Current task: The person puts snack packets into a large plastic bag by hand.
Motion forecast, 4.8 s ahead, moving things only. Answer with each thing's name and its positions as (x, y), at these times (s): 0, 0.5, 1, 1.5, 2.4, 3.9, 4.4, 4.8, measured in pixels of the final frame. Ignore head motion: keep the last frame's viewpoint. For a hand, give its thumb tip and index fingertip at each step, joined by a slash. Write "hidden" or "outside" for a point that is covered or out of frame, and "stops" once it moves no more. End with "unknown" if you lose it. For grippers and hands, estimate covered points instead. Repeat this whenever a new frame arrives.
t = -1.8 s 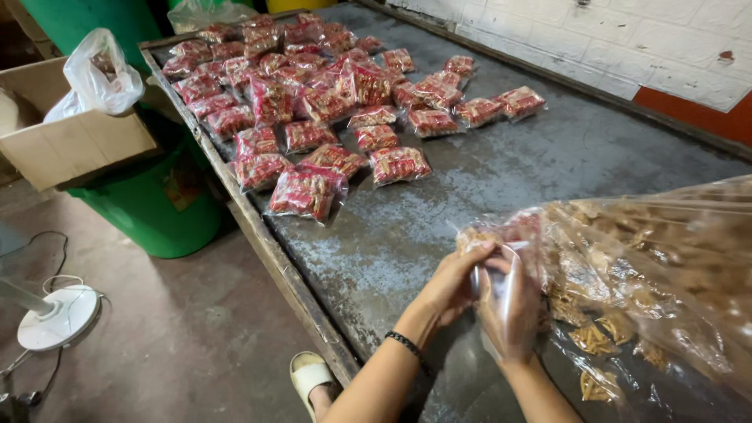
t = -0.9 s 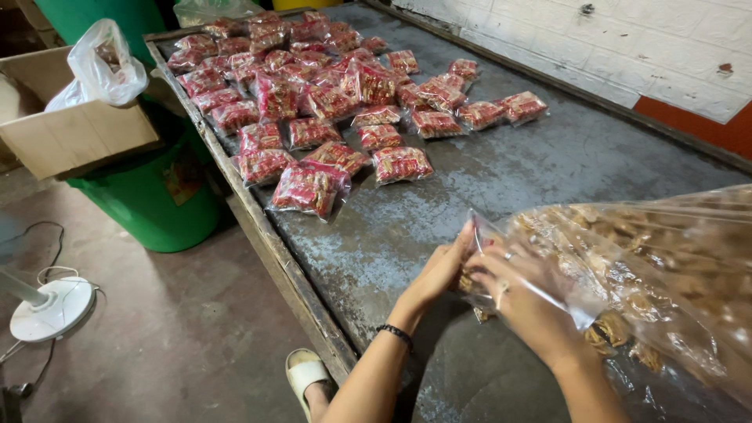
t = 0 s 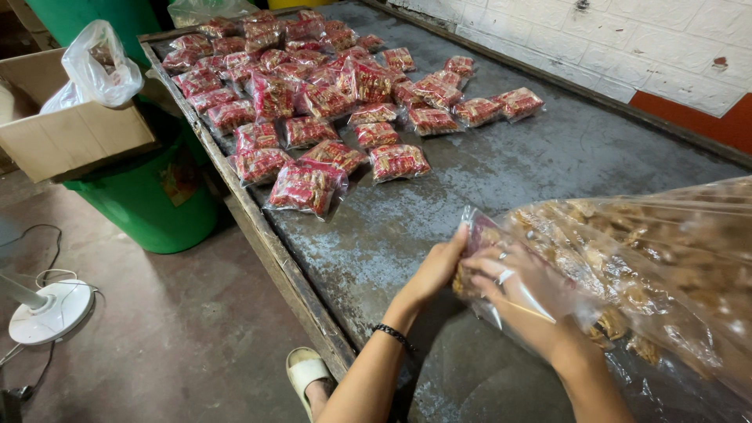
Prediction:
clear plastic bag with red print: (503, 266) (501, 283) (388, 214) (372, 214) (371, 215) (382, 212) stops
small clear packets of snack sticks: hidden hidden hidden (481, 291) (466, 290) (462, 299) (471, 320) (468, 326)
left hand: (466, 232)/(487, 266) (483, 252)/(488, 275) (382, 215)/(399, 233) (362, 221)/(390, 230) (363, 222)/(391, 229) (371, 226)/(391, 230) stops
right hand: (476, 285)/(465, 271) (470, 308)/(464, 285) (549, 293)/(536, 283) (504, 278)/(497, 276) (477, 319)/(481, 303) (463, 323)/(455, 294) (465, 346)/(470, 313) (470, 357)/(461, 326)

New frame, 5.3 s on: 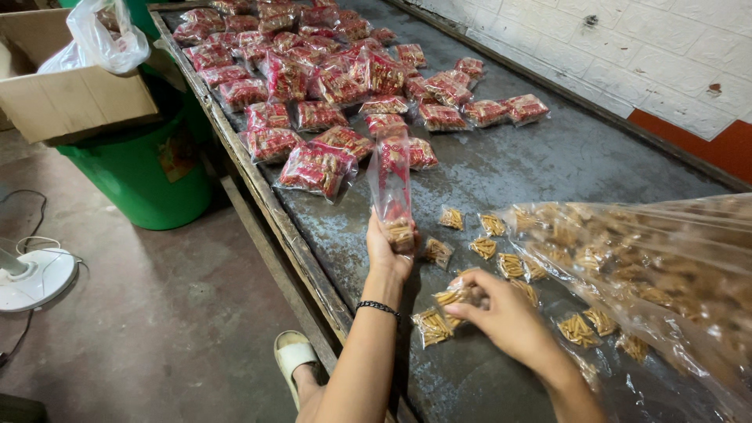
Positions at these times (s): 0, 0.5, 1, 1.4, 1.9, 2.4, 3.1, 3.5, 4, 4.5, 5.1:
clear plastic bag with red print: (394, 195) (406, 203) (446, 215) (446, 217) (441, 211) (444, 214) (513, 267) (511, 264) (506, 263) (502, 276) (494, 278)
small clear packets of snack sticks: (452, 296) (425, 333) (430, 330) (416, 327) (419, 326) (418, 327) (509, 260) (503, 257) hidden hidden hidden
left hand: (375, 208)/(401, 213) (384, 204)/(414, 207) (413, 206)/(435, 219) (416, 213)/(434, 223) (408, 210)/(432, 223) (412, 210)/(435, 219) (485, 234)/(499, 246) (505, 247)/(506, 249) (505, 247)/(503, 240) (485, 217)/(498, 246) (503, 219)/(504, 254)
right hand: (448, 318)/(455, 301) (421, 360)/(421, 332) (434, 362)/(409, 295) (423, 351)/(409, 312) (416, 351)/(420, 322) (413, 349)/(412, 314) (503, 294)/(523, 253) (494, 280)/(513, 244) (498, 285)/(522, 261) (491, 279)/(500, 274) (505, 279)/(494, 279)

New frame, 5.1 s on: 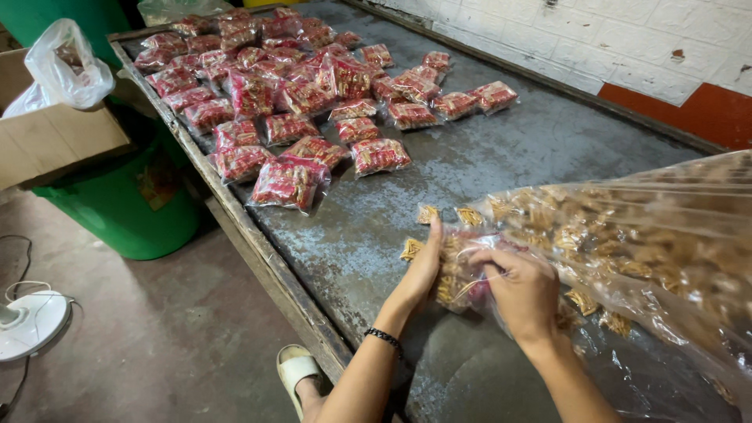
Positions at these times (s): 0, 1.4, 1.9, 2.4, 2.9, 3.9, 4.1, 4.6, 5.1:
clear plastic bag with red print: (470, 273) (389, 226) (388, 224) (387, 217) stops
small clear packet of snack sticks: (560, 314) (560, 314) (504, 333) (434, 341) stops
small clear packet of snack sticks: (564, 354) (564, 354) (564, 355) (517, 390) outside stops
small clear packets of snack sticks: hidden (620, 327) (620, 327) (620, 327) (589, 331) (529, 339) (518, 332) (532, 321) (496, 350)
left hand: (465, 215)/(478, 247) (383, 226)/(410, 236) (380, 224)/(406, 235) (373, 222)/(407, 230) (371, 224)/(410, 231) stops
right hand: (483, 271)/(472, 273) (740, 397)/outside (562, 350)/(544, 329) (529, 379)/(520, 354) (565, 330)/(573, 299) (530, 354)/(520, 344) (513, 344)/(505, 337) (529, 340)/(525, 322) (497, 377)/(494, 357)

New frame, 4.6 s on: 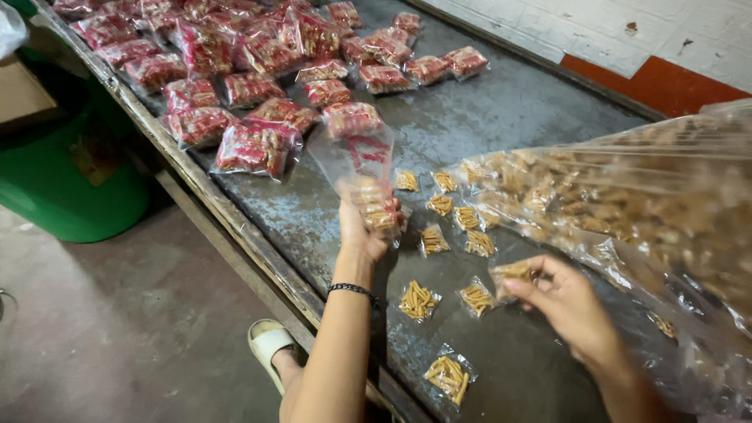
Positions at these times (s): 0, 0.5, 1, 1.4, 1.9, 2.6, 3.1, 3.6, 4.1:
clear plastic bag with red print: (362, 176) (361, 179) (364, 180) (362, 181) (364, 180) (364, 182) (392, 190) (437, 201) (479, 261)
small clear packet of snack sticks: (448, 377) (448, 377) (448, 377) (448, 377) (448, 377) (448, 377) (447, 378) (479, 328) hidden
small clear packets of snack sticks: (512, 276) (477, 307) (490, 277) (482, 304) (470, 403) (463, 388) (454, 379) (484, 326) (526, 287)
left hand: (346, 186)/(386, 192) (342, 190)/(383, 195) (349, 188)/(381, 195) (344, 190)/(383, 195) (345, 188)/(379, 198) (345, 186)/(379, 196) (347, 184)/(390, 185) (394, 179)/(416, 201) (474, 227)/(484, 249)
right hand: (507, 295)/(502, 279) (475, 333)/(472, 315) (495, 289)/(494, 286) (486, 325)/(472, 300) (479, 411)/(455, 410) (474, 394)/(453, 388) (463, 402)/(427, 358) (489, 350)/(478, 319) (509, 306)/(518, 264)

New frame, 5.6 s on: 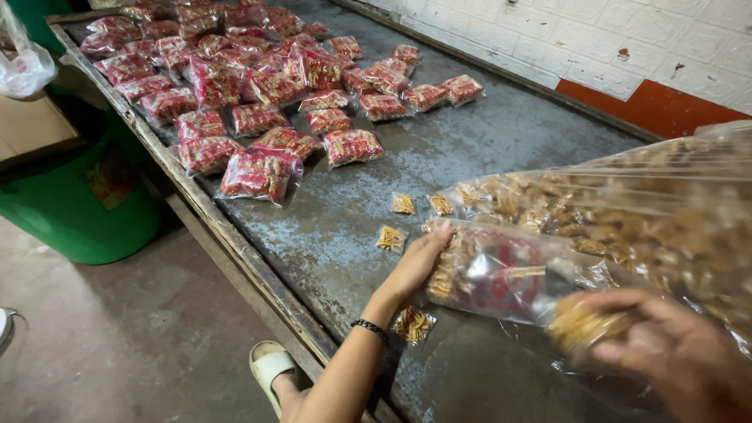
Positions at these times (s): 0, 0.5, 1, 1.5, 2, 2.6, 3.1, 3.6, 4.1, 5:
clear plastic bag with red print: (488, 270) (494, 299) (491, 306) (436, 229) (400, 207) (375, 197) (386, 200) (395, 206) (397, 207) (420, 246)
small clear packet of snack sticks: (582, 327) (479, 305) hidden hidden hidden hidden hidden hidden hidden hidden
small clear packets of snack sticks: (584, 323) (479, 304) (474, 313) hidden hidden hidden hidden hidden hidden hidden
small clear packets of snack sticks: hidden hidden hidden hidden (428, 259) (426, 260) (425, 260) (457, 316) (511, 321) (465, 362)
left hand: (452, 232)/(468, 253) (479, 257)/(479, 281) (483, 262)/(489, 289) (386, 198)/(429, 202) (349, 186)/(397, 188) (342, 188)/(386, 190) (353, 189)/(390, 194) (353, 194)/(400, 195) (356, 193)/(401, 189) (379, 198)/(416, 212)
right hand: (603, 359)/(591, 313) (492, 333)/(492, 305) (488, 352)/(484, 313) (453, 319)/(442, 310) (431, 269)/(430, 261) (410, 240)/(398, 229) (417, 281)/(419, 255) (464, 342)/(459, 299) (508, 347)/(500, 316) (460, 392)/(451, 356)

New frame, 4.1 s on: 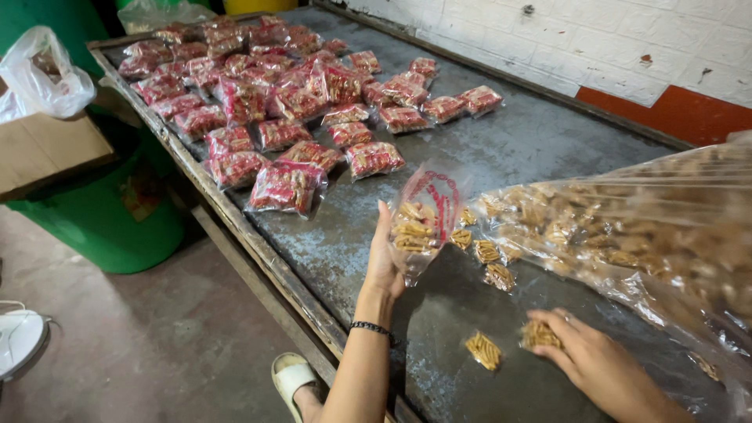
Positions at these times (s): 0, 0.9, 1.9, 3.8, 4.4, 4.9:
clear plastic bag with red print: (423, 221) (447, 259) (465, 249) (519, 366) (551, 348) (455, 272)
small clear packets of snack sticks: (539, 335) (493, 376) (521, 280) hidden hidden hidden
left hand: (383, 208)/(426, 203) (406, 213)/(441, 226) (411, 212)/(444, 223) (517, 311)/(560, 331) (546, 348)/(534, 292) (428, 280)/(425, 289)
right hand: (537, 361)/(527, 330) (488, 407)/(478, 369) (525, 311)/(560, 321) (551, 318)/(547, 322) (561, 290)/(547, 269) (491, 271)/(489, 270)

